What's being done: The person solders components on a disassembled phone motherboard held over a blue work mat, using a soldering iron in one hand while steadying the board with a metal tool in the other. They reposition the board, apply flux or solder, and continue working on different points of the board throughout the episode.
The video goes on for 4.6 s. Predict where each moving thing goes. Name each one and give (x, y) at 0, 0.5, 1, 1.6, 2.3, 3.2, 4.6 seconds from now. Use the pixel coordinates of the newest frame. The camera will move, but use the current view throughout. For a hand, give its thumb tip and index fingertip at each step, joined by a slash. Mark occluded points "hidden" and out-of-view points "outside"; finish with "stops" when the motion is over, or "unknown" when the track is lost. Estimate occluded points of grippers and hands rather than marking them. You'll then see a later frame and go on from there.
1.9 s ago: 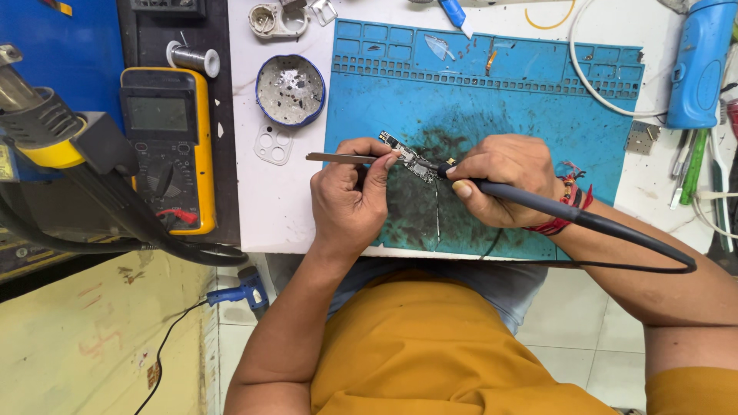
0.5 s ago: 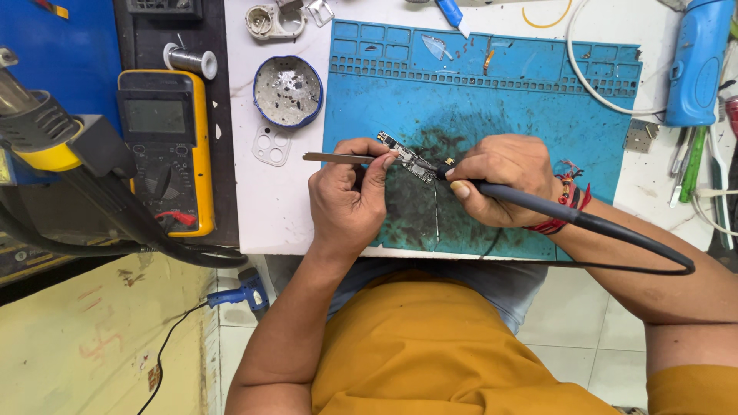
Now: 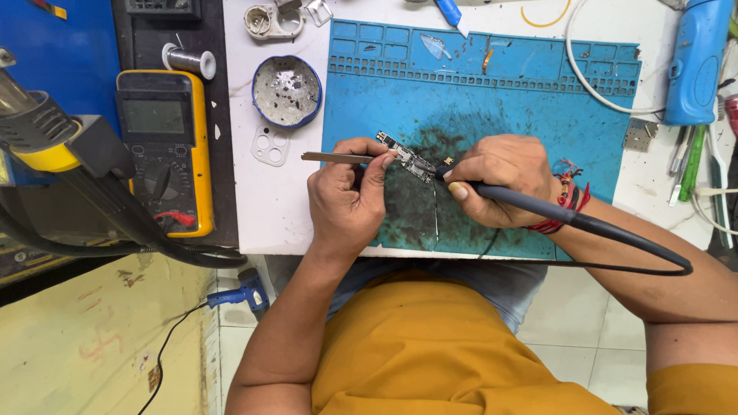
dark grey corded soldering iron: (505, 195) (504, 196) (503, 197) (503, 195) (510, 172) (512, 175) (502, 201)

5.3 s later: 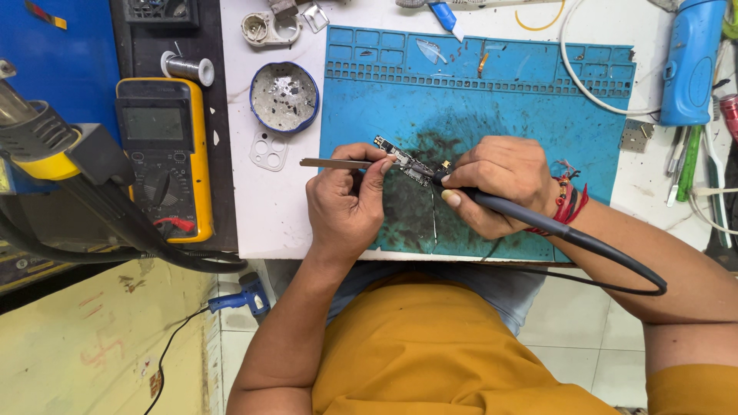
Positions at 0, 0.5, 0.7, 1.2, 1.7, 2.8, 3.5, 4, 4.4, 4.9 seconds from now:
dark grey corded soldering iron: (498, 204) (496, 205) (498, 206) (499, 206) (504, 201) (500, 196) (493, 197) (510, 171) (506, 184) (503, 188)
metal tweezers: (346, 164) (346, 164) (347, 164) (347, 163) (347, 163) (233, 129) (224, 130) (333, 159) (348, 166) (350, 167)
left hand: (386, 157)/(382, 155) (386, 157)/(382, 155) (387, 157)/(383, 155) (387, 156)/(383, 154) (386, 157)/(382, 155) (266, 109)/(261, 98) (256, 108)/(253, 100) (369, 153)/(369, 148) (386, 157)/(385, 151) (388, 160)/(389, 151)
right hand: (451, 190)/(455, 180) (450, 190)/(454, 183) (451, 190)/(455, 183) (453, 189)/(457, 182) (460, 183)/(463, 177) (454, 181)/(458, 178) (449, 182)/(457, 170) (452, 166)/(461, 150) (454, 172)/(460, 168) (450, 178)/(456, 175)

